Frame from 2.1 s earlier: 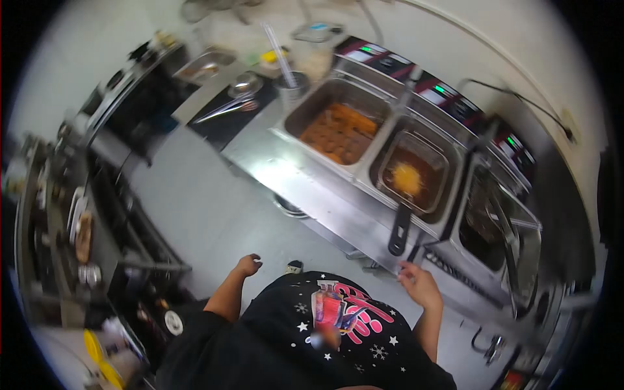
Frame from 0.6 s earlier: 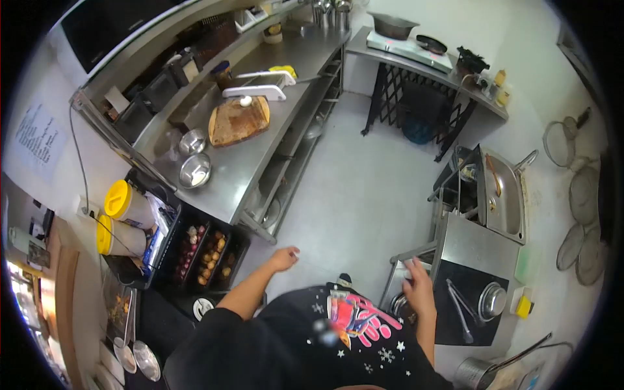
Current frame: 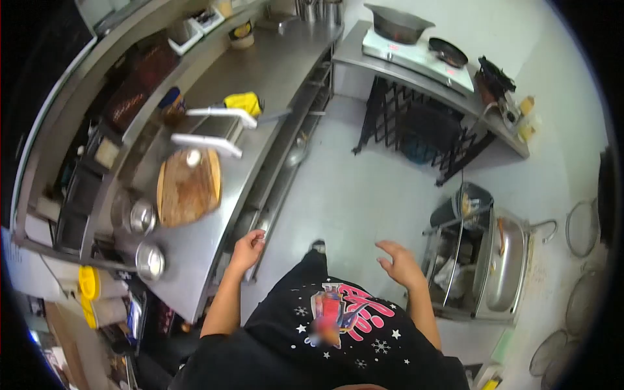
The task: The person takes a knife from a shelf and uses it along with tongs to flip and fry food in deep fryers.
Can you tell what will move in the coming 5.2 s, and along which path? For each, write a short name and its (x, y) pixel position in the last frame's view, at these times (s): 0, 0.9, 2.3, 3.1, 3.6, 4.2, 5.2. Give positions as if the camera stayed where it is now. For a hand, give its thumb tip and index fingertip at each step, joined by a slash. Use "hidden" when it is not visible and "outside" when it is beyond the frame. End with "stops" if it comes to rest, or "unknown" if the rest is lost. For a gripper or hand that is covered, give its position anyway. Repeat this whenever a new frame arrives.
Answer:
left hand: (264, 241)/(263, 231) outside outside outside outside outside outside
right hand: (382, 258)/(381, 242) (413, 82)/(410, 77) (343, 28)/(341, 28) (345, 31)/(343, 31) stops

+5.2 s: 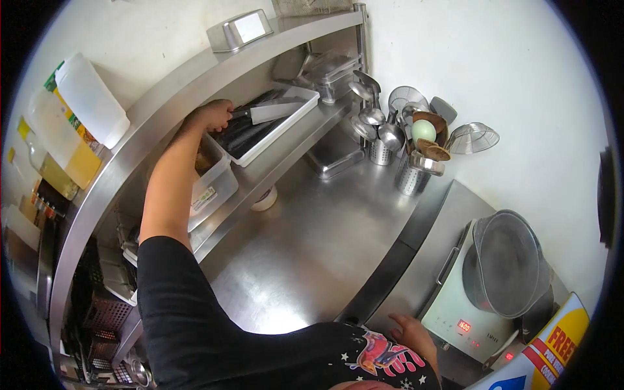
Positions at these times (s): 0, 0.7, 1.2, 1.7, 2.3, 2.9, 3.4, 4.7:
left hand: (230, 117)/(232, 116) (249, 143)/(252, 128) (218, 122)/(218, 120) (234, 116)/(232, 113) (236, 132)/(242, 114) (226, 119)/(223, 114) (233, 122)/(225, 122) (226, 118)/(227, 109)
right hand: (391, 331)/(393, 317) (388, 327)/(388, 311) (387, 319)/(388, 305) (385, 313)/(385, 298) (388, 313)/(387, 299) (389, 309)/(387, 305) (387, 309)/(388, 303) (388, 309)/(390, 296)

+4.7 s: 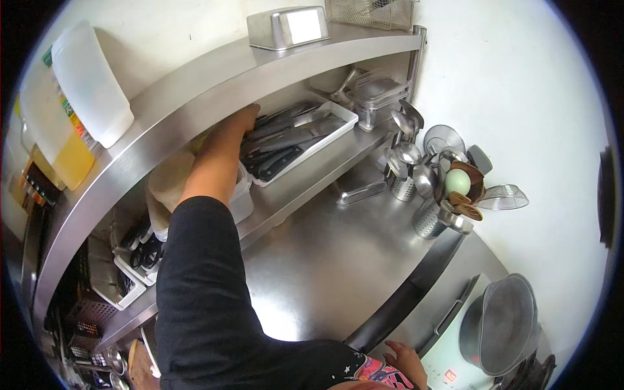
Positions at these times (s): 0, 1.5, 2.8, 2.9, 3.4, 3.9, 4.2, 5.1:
bunch of dark-handled knives: hidden (292, 150) (301, 146) (301, 145) (299, 141) (310, 98) (308, 99) (331, 90)
left hand: (250, 122)/(252, 111) (261, 144)/(265, 138) (267, 136)/(259, 131) (269, 139)/(260, 131) (264, 129)/(256, 120) (274, 148)/(266, 132) (277, 163)/(274, 148) (261, 120)/(254, 123)
right hand: (386, 356)/(389, 343) (380, 358)/(383, 345) (289, 175)/(277, 161) (288, 173)/(276, 160) (279, 165)/(271, 148) (285, 107)/(292, 90) (289, 107)/(295, 93) (313, 94)/(322, 85)

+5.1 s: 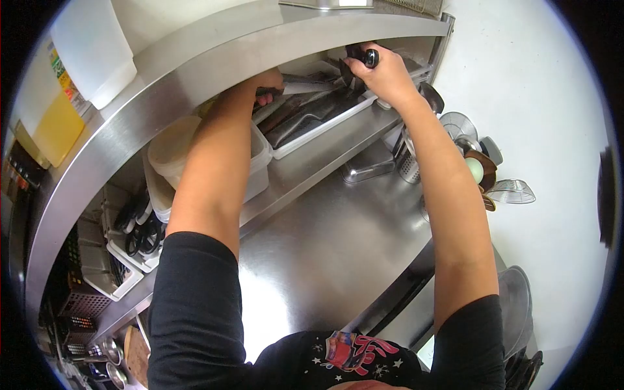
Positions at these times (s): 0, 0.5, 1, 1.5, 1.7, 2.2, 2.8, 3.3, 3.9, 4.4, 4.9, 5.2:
long black-handled knife: (297, 88) (288, 83) (267, 72) (301, 158) (374, 182) (495, 327) outside outside hidden hidden hidden hidden
bunch of dark-handled knives: (359, 62) (335, 72) (309, 106) hidden hidden hidden hidden hidden hidden hidden hidden hidden
left hand: (278, 87)/(269, 90) (260, 74)/(255, 70) (240, 92)/(240, 71) (265, 200)/(266, 168) (328, 246)/(325, 221) (441, 365)/(454, 346) outside outside unknown
right hand: (349, 62)/(357, 55) (326, 77)/(330, 63) (285, 137)/(285, 108) (308, 179)/(313, 157) (321, 243)/(322, 226) (390, 374)/(389, 363) outside outside outside outside unknown

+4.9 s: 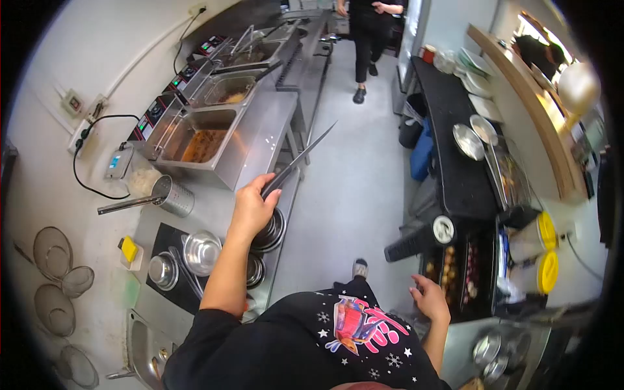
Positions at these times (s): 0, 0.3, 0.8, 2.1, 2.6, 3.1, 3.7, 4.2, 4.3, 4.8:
long black-handled knife: (295, 162) (290, 108) (227, 80) (221, 56) (227, 53) (224, 65) (222, 62) (222, 57) (222, 57) (228, 64)
metal tongs: hidden hidden (248, 45) (248, 45) (246, 34) (247, 27) (240, 64) (241, 70) stops
left hand: (276, 192)/(270, 176) (277, 136)/(271, 126) (216, 90)/(207, 90) (211, 54)/(204, 55) (222, 53)/(217, 53) (220, 63)/(214, 64) (219, 59)/(213, 60) (219, 55)/(213, 54) (219, 55)/(213, 54) (225, 60)/(218, 60)
right hand: (413, 291)/(416, 277) (422, 197)/(420, 187) (373, 107)/(366, 101) (248, 36)/(242, 36) (259, 24)/(251, 27) (260, 15)/(251, 14) (247, 53)/(244, 56) (246, 60)/(245, 63) stops

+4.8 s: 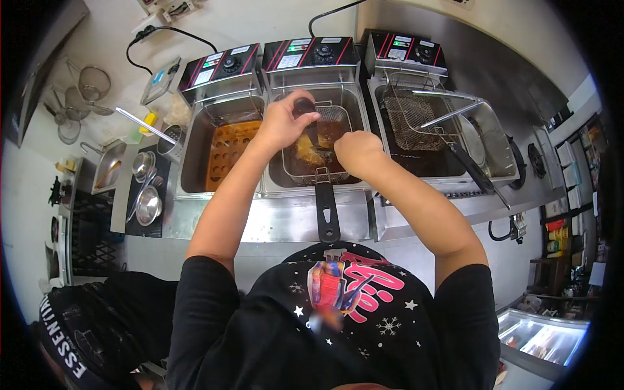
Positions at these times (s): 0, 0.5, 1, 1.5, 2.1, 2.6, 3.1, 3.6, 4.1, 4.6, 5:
long black-handled knife: (310, 127) (297, 112) (307, 118) (297, 123) (306, 142) (294, 129) (292, 121) (305, 120) (311, 134) (299, 129) (279, 135)
metal tongs: (331, 153) (328, 151) (334, 153) (336, 146) (336, 146) (334, 145) (334, 146) (335, 148) (335, 147) (350, 136) (351, 142)
left hand: (317, 115)/(311, 103) (303, 97)/(295, 87) (314, 107)/(307, 95) (306, 113)/(302, 101) (313, 131)/(306, 119) (303, 120)/(296, 109) (300, 107)/(292, 94) (313, 104)/(305, 92) (315, 123)/(310, 112) (299, 118)/(293, 107) (274, 129)/(269, 116)
right hand: (349, 154)/(350, 156) (349, 156)/(349, 157) (354, 149)/(353, 148) (358, 140)/(352, 137) (355, 139)/(350, 135) (355, 141)/(349, 137) (356, 142)/(349, 138) (351, 142)/(346, 137) (353, 142)/(347, 137) (372, 139)/(375, 133) (363, 142)/(369, 144)

